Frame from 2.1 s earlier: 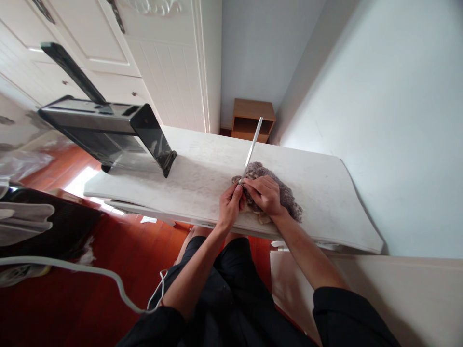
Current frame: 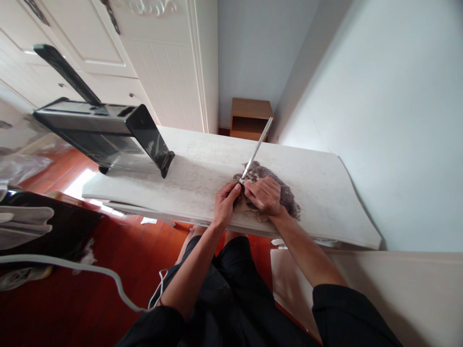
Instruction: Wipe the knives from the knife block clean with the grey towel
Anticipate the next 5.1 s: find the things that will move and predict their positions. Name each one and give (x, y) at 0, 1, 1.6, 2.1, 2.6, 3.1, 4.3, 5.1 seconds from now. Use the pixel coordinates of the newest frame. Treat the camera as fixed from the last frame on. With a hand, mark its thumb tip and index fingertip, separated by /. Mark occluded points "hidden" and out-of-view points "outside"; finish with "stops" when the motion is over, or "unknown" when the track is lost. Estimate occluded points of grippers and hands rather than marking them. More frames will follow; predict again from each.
slim black-handled knife sharpening steel: (253, 157) (253, 155) (244, 157) (245, 156) (240, 158) (249, 157) (233, 156) (243, 150)
grey patterned towel: (276, 190) (277, 191) (277, 190) (278, 192) (277, 191) (277, 192) (263, 196) (262, 201)
left hand: (240, 186)/(244, 186) (240, 186)/(243, 196) (243, 187)/(241, 189) (240, 186)/(240, 199) (237, 186)/(242, 196) (237, 183)/(239, 194) (238, 186)/(238, 184) (243, 181)/(239, 177)
right hand: (246, 187)/(244, 185) (246, 186)/(246, 189) (246, 185)/(247, 189) (249, 183)/(248, 185) (249, 182)/(247, 184) (243, 190)/(242, 187) (253, 174)/(250, 167) (247, 186)/(251, 179)

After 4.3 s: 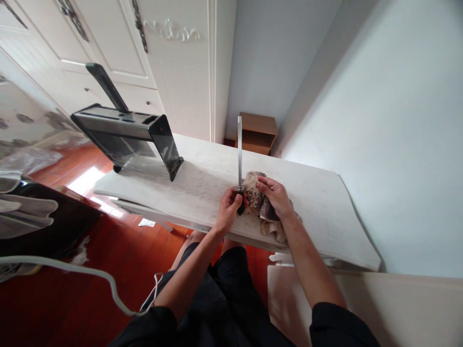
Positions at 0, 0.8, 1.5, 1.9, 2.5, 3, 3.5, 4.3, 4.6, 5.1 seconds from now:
slim black-handled knife sharpening steel: (240, 166) (250, 161) (272, 163) (261, 161) (240, 164) (232, 165) (231, 164) (222, 159) (230, 160) (232, 163)
grey patterned towel: (265, 206) (264, 211) (272, 206) (272, 202) (272, 201) (268, 201) (266, 203) (270, 199) (270, 200) (268, 202)
left hand: (243, 194)/(242, 192) (247, 190)/(244, 187) (249, 195)/(247, 189) (243, 183)/(241, 177) (248, 179)/(245, 175) (242, 177)/(241, 174) (239, 174)/(237, 170) (235, 170)/(232, 168) (247, 186)/(238, 170) (251, 184)/(249, 182)
right hand: (257, 185)/(254, 178) (251, 196)/(255, 189) (250, 186)/(251, 181) (244, 189)/(246, 184) (237, 194)/(236, 189) (242, 197)/(242, 200) (244, 199)/(244, 201) (235, 202)/(241, 199) (243, 203)/(247, 199) (244, 203)/(247, 201)

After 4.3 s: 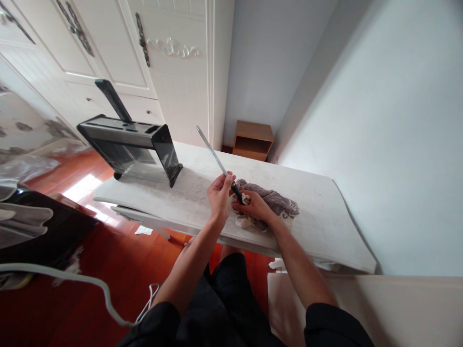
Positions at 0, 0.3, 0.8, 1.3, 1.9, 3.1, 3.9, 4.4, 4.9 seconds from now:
slim black-handled knife sharpening steel: (221, 166) (228, 167) (231, 169) (215, 175) (219, 171) (229, 173) (256, 183) (248, 198) (232, 204)
grey patterned towel: (268, 203) (267, 205) (266, 207) (278, 211) (278, 210) (264, 201) (246, 198) (259, 194) (265, 192)
left hand: (233, 176)/(231, 174) (245, 191)/(236, 175) (249, 190)/(247, 188) (242, 191)/(232, 196) (235, 184)/(233, 186) (219, 194)/(220, 197) (238, 204)/(239, 203) (235, 209)/(234, 213) (215, 214)/(215, 210)
right hand: (233, 207)/(239, 204) (241, 208)/(246, 204) (243, 207)/(246, 206) (238, 198)/(243, 198) (238, 207)/(240, 189) (263, 187)/(263, 188) (250, 182)/(251, 185) (275, 175)/(266, 183) (278, 177)/(273, 181)

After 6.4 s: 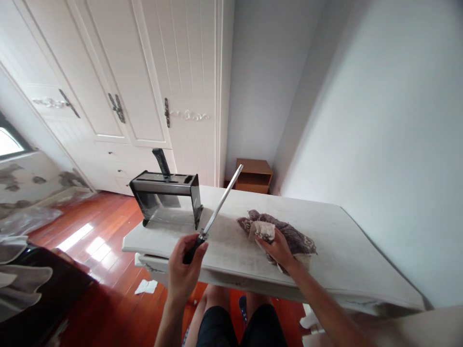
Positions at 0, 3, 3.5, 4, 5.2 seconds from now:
slim black-handled knife sharpening steel: (215, 214) (154, 142) (161, 148) (163, 155) (168, 179)
grey patterned towel: (278, 236) hidden hidden hidden (229, 236)
left hand: (203, 244)/(199, 239) (142, 116)/(145, 126) (149, 120)/(150, 131) (157, 136)/(154, 145) (163, 167)/(160, 173)

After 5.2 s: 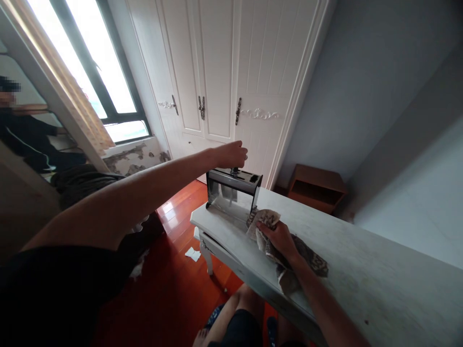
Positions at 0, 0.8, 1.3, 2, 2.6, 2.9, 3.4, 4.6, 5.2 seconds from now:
grey patterned towel: (284, 249) (288, 248) (326, 268) (401, 308) (360, 285) (342, 266) (387, 280) outside (391, 287)
left hand: (234, 160)/(231, 165) (249, 164)/(261, 161) (324, 234)/(335, 235) (341, 280)/(353, 278) (308, 262)/(316, 260) (256, 230)/(257, 227) (276, 243)/(276, 239) (265, 243)/(266, 241) (245, 235)/(248, 234)

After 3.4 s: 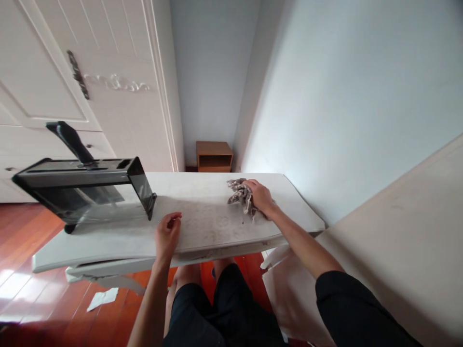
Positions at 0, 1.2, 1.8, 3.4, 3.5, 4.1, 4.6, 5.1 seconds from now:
slim black-handled knife sharpening steel: (84, 156) (84, 156) (84, 156) (84, 156) (84, 156) (94, 160) (152, 160) (225, 159)
grey patterned towel: (245, 198) (285, 206) (250, 200) (294, 197) stops
black and clear knife block: (90, 193) (90, 193) (90, 193) (90, 193) (93, 193) (106, 195) (157, 190) (224, 185)
left hand: (179, 219)/(180, 215) (168, 225)/(172, 223) (141, 232)/(148, 229) unknown
right hand: (249, 191)/(242, 184) (280, 195)/(281, 192) (243, 197)/(243, 188) (152, 190)/(164, 165) (135, 198)/(154, 168) (134, 194)/(146, 171) (183, 190)/(185, 168) (245, 188)/(244, 170)

